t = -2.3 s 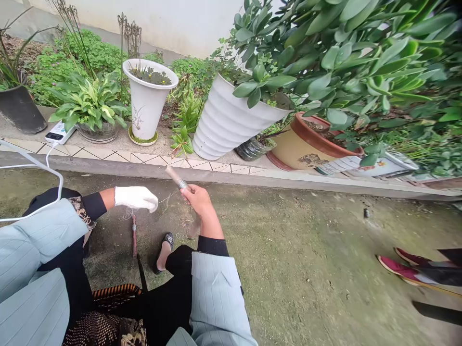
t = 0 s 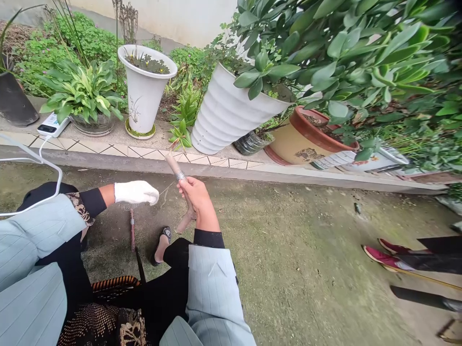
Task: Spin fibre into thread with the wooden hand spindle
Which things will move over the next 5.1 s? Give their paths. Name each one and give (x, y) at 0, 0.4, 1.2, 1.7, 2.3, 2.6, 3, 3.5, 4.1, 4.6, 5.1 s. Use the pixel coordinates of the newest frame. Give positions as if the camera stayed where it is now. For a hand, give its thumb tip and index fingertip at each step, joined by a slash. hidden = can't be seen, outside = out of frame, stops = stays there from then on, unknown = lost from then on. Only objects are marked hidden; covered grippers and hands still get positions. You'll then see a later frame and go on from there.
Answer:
crooked wooden hand spindle: (186, 190) (159, 219) (159, 214) (180, 187) (189, 189) (167, 206) (184, 194) (161, 215) (167, 205) (182, 188) (177, 193)
thin grey fibre strand: (162, 194) (151, 202) (153, 199) (159, 201) (161, 195) (154, 198) (159, 189) (154, 204) (153, 204) (160, 196) (152, 194)
left hand: (156, 201)/(151, 205) (152, 196)/(146, 200) (153, 192)/(149, 196) (155, 203)/(150, 208) (155, 202)/(150, 207) (152, 198)/(147, 201) (158, 195)/(153, 201) (153, 200)/(148, 203) (152, 204)/(146, 207) (155, 203)/(150, 208) (155, 193)/(150, 197)
right hand: (179, 181)/(179, 184) (161, 220)/(163, 221) (158, 221)/(160, 222) (174, 188)/(175, 189) (182, 180)/(183, 184) (165, 211)/(169, 213) (175, 186)/(176, 190) (162, 221)/(164, 219) (164, 210)/(168, 210) (174, 181)/(175, 185) (170, 198)/(169, 198)

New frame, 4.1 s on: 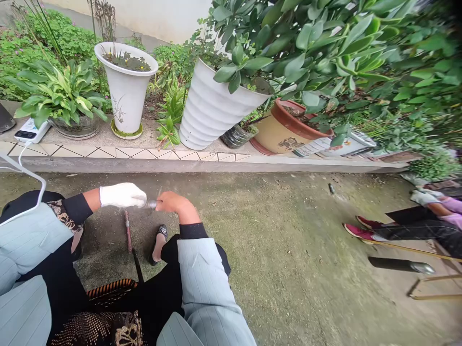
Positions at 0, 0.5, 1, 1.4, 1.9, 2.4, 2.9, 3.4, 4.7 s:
crooked wooden hand spindle: (159, 204) (173, 186) (167, 191) (160, 205) (173, 187) (159, 199) (161, 193) (173, 186) (163, 201)
thin grey fibre strand: (144, 204) (151, 196) (143, 194) (141, 202) (150, 186) (140, 192) (143, 199) (150, 188) (143, 195)
left hand: (143, 204)/(138, 208) (146, 203)/(142, 208) (145, 193)/(141, 197) (143, 199)/(137, 203) (146, 196)/(142, 202) (145, 194)/(141, 198) (143, 201)/(137, 206) (147, 198)/(142, 204) (145, 199)/(144, 202)
right hand: (157, 209)/(160, 209) (164, 180)/(166, 183) (160, 197)/(159, 197) (157, 208)/(160, 209) (164, 178)/(165, 181) (156, 206)/(156, 205) (158, 198)/(159, 199) (165, 182)/(164, 183) (158, 211)/(154, 208)

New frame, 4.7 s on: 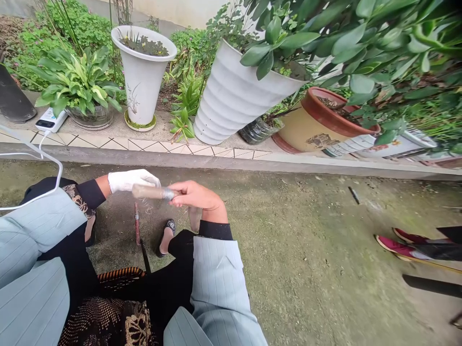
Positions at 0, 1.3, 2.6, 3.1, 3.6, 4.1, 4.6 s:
crooked wooden hand spindle: (175, 195) (181, 175) (181, 170) (203, 163) (193, 166) (178, 177) (167, 206)
thin grey fibre strand: (155, 187) (157, 177) (150, 164) (140, 157) (133, 144) (157, 168) (154, 189)
left hand: (157, 192)/(155, 195) (155, 182)/(164, 172) (151, 155)/(153, 159) (129, 152)/(130, 145) (131, 149)/(131, 129) (154, 173)/(154, 177) (152, 186)/(149, 191)
right hand: (170, 205)/(165, 201) (186, 159)/(175, 158) (184, 156)/(178, 156) (208, 150)/(204, 153) (185, 159)/(184, 159) (170, 161)/(166, 167) (169, 210)/(169, 206)

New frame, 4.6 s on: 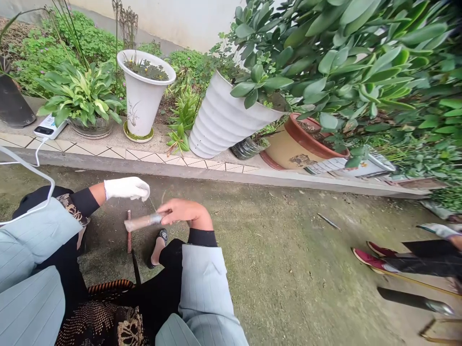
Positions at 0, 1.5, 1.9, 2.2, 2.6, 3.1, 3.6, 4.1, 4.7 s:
crooked wooden hand spindle: (161, 217) (177, 186) (174, 187) (171, 189) (190, 181) (196, 183) (188, 186) (185, 187) (180, 185)
thin grey fibre strand: (149, 200) (154, 173) (155, 178) (154, 182) (155, 183) (147, 170) (144, 163) (144, 163) (151, 174)
left hand: (148, 197)/(144, 202) (150, 185)/(154, 160) (151, 179)/(153, 179) (150, 180)/(152, 180) (136, 187)/(142, 192) (129, 165)/(131, 165) (118, 142)/(120, 139) (118, 137)/(121, 138) (141, 170)/(146, 168)
right hand: (163, 221)/(163, 218) (179, 174)/(171, 172) (179, 174)/(172, 172) (176, 178)/(167, 174) (196, 168)/(190, 168) (200, 171)/(196, 173) (191, 173)/(188, 175) (187, 174)/(184, 177) (180, 175)/(177, 177)

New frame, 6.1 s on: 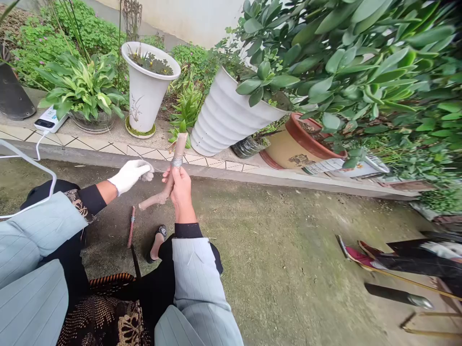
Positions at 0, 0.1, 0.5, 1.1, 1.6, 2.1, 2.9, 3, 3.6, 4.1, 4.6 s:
crooked wooden hand spindle: (173, 176) (174, 177) (170, 184) (168, 183) (171, 183) (161, 214) (170, 192) (171, 189) (179, 188) (179, 190) (175, 192)
thin grey fibre strand: (154, 172) (155, 172) (153, 173) (146, 200) (155, 184) (157, 204) (158, 180) (158, 182) (153, 174) (155, 178) (152, 176)
left hand: (153, 168)/(154, 171) (153, 170)/(154, 173) (155, 188)/(162, 192) (144, 183)/(150, 182) (154, 184)/(151, 187) (152, 208)/(148, 211) (155, 183)/(158, 184) (157, 185)/(158, 185) (147, 178)/(148, 163) (146, 185)/(143, 188) (129, 157)/(137, 162)
right hand: (174, 167)/(171, 169) (175, 167)/(173, 170) (169, 170)/(166, 174) (163, 175)/(161, 173) (167, 171)/(163, 175) (162, 222)/(168, 220) (165, 183)/(164, 175) (166, 180)/(166, 174) (174, 175)/(176, 177) (171, 177)/(176, 178) (166, 180)/(170, 180)

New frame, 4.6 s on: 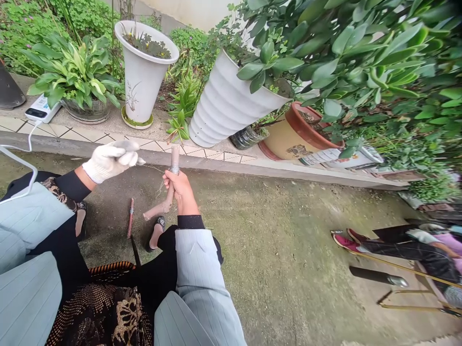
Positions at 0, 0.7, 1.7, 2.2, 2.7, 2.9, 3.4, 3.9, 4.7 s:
crooked wooden hand spindle: (173, 184) (179, 181) (185, 181) (188, 181) (178, 183) (173, 184) (169, 189) (180, 181) (180, 180)
thin grey fibre strand: (149, 166) (143, 173) (138, 171) (134, 162) (154, 179) (152, 173) (153, 188) (155, 184) (159, 181)
left hand: (125, 147)/(133, 153) (133, 178)/(133, 173) (130, 169)/(130, 165) (116, 184)/(117, 184) (154, 179)/(157, 183) (150, 179)/(149, 182) (149, 187)/(147, 192) (151, 181)/(152, 187) (153, 186)/(152, 189)
right hand: (163, 172)/(167, 172) (172, 168)/(177, 171) (180, 166)/(184, 169) (179, 170)/(184, 169) unknown

